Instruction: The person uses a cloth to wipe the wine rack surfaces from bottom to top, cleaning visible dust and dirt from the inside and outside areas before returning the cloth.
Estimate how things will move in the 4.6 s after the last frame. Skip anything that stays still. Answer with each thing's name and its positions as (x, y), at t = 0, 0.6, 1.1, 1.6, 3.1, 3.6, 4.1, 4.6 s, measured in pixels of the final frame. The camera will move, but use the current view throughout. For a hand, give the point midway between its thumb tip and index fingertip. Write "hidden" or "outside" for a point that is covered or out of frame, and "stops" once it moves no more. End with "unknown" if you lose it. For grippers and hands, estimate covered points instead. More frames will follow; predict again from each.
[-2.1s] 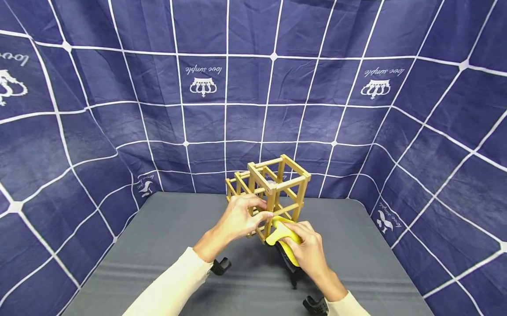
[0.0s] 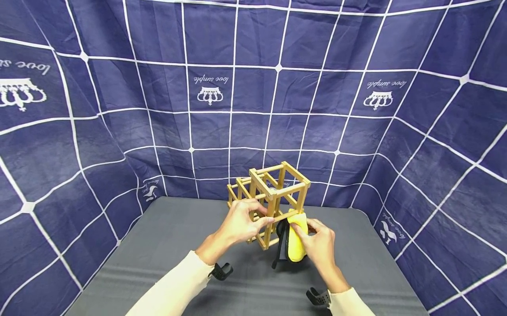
yellow and black cloth: (294, 239) (294, 238) (308, 224) (296, 222) (295, 214) (298, 212) (287, 227) (273, 229)
left hand: (269, 221) (268, 220) (268, 216) (268, 216) (264, 213) (263, 209) (259, 188) (260, 189)
right hand: (294, 227) (295, 223) (313, 213) (300, 207) (276, 222) (284, 219) (282, 214) (268, 212)

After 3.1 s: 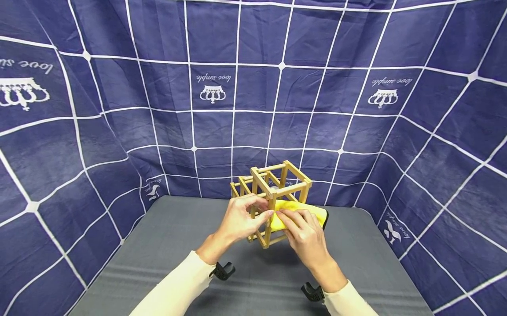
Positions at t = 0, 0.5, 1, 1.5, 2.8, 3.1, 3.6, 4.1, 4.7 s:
yellow and black cloth: (299, 213) (301, 212) (290, 227) (277, 229) (322, 190) (302, 185) (296, 181) (310, 196) (322, 204)
left hand: (267, 212) (267, 209) (262, 188) (264, 189) (264, 189) (264, 189) (265, 191) (266, 194) (250, 195)
right hand: (280, 221) (288, 219) (286, 213) (272, 212) (320, 192) (299, 189) (284, 190) (312, 187) (329, 198)

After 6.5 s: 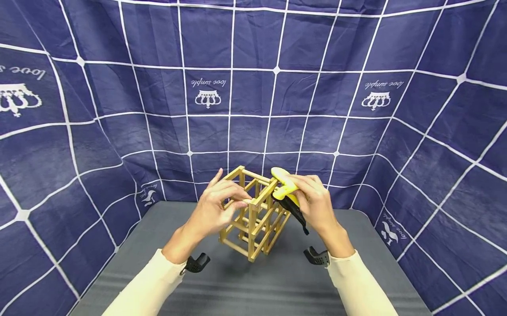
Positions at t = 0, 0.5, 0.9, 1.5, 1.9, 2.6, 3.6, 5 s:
yellow and black cloth: (287, 192) (304, 208) (315, 223) (309, 237) (297, 241) (263, 258) (261, 264) (278, 259)
left hand: (245, 203) (253, 205) (236, 199) (224, 183) (219, 184) (223, 209) stops
right hand: (289, 185) (309, 198) (319, 214) (307, 229) (296, 234) (257, 257) (256, 266) (274, 259)

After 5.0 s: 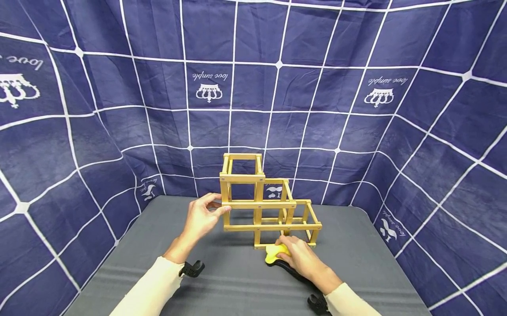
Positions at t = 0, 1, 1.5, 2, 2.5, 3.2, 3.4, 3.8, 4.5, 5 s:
yellow and black cloth: (278, 255) (260, 251) (265, 246) (298, 243) (290, 248) (292, 241) (294, 242) (320, 245) (317, 247) (321, 238)
right hand: (274, 254) (258, 250) (263, 248) (295, 245) (289, 249) (291, 242) (294, 246) (318, 247) (316, 248) (320, 237)

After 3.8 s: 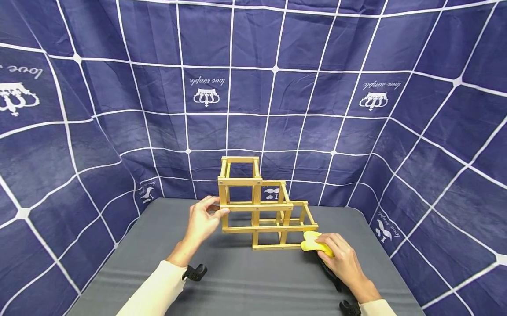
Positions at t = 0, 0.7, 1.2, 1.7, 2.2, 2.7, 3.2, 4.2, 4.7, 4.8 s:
yellow and black cloth: (316, 246) (313, 248) (317, 239) (310, 238) (278, 241) (235, 242) (245, 243) (301, 238) (324, 239) (323, 240)
right hand: (314, 248) (313, 249) (316, 238) (309, 239) (276, 238) (229, 240) (240, 238) (302, 234) (326, 231) (326, 231)

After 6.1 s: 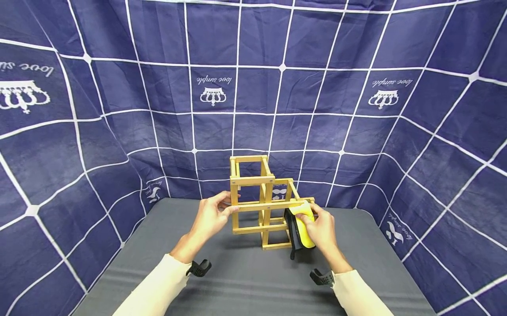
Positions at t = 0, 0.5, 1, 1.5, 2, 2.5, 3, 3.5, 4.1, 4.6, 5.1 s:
yellow and black cloth: (301, 227) (297, 231) (284, 240) (268, 234) (267, 234) (267, 233) (271, 235) (248, 238) (238, 238) (239, 236) (245, 234)
left hand: (235, 205) (230, 194) (227, 178) (228, 178) (229, 178) (230, 179) stops
right hand: (299, 213) (302, 219) (291, 229) (266, 221) (263, 225) (264, 222) (269, 221) (246, 224) (233, 229) (235, 223) (245, 228)

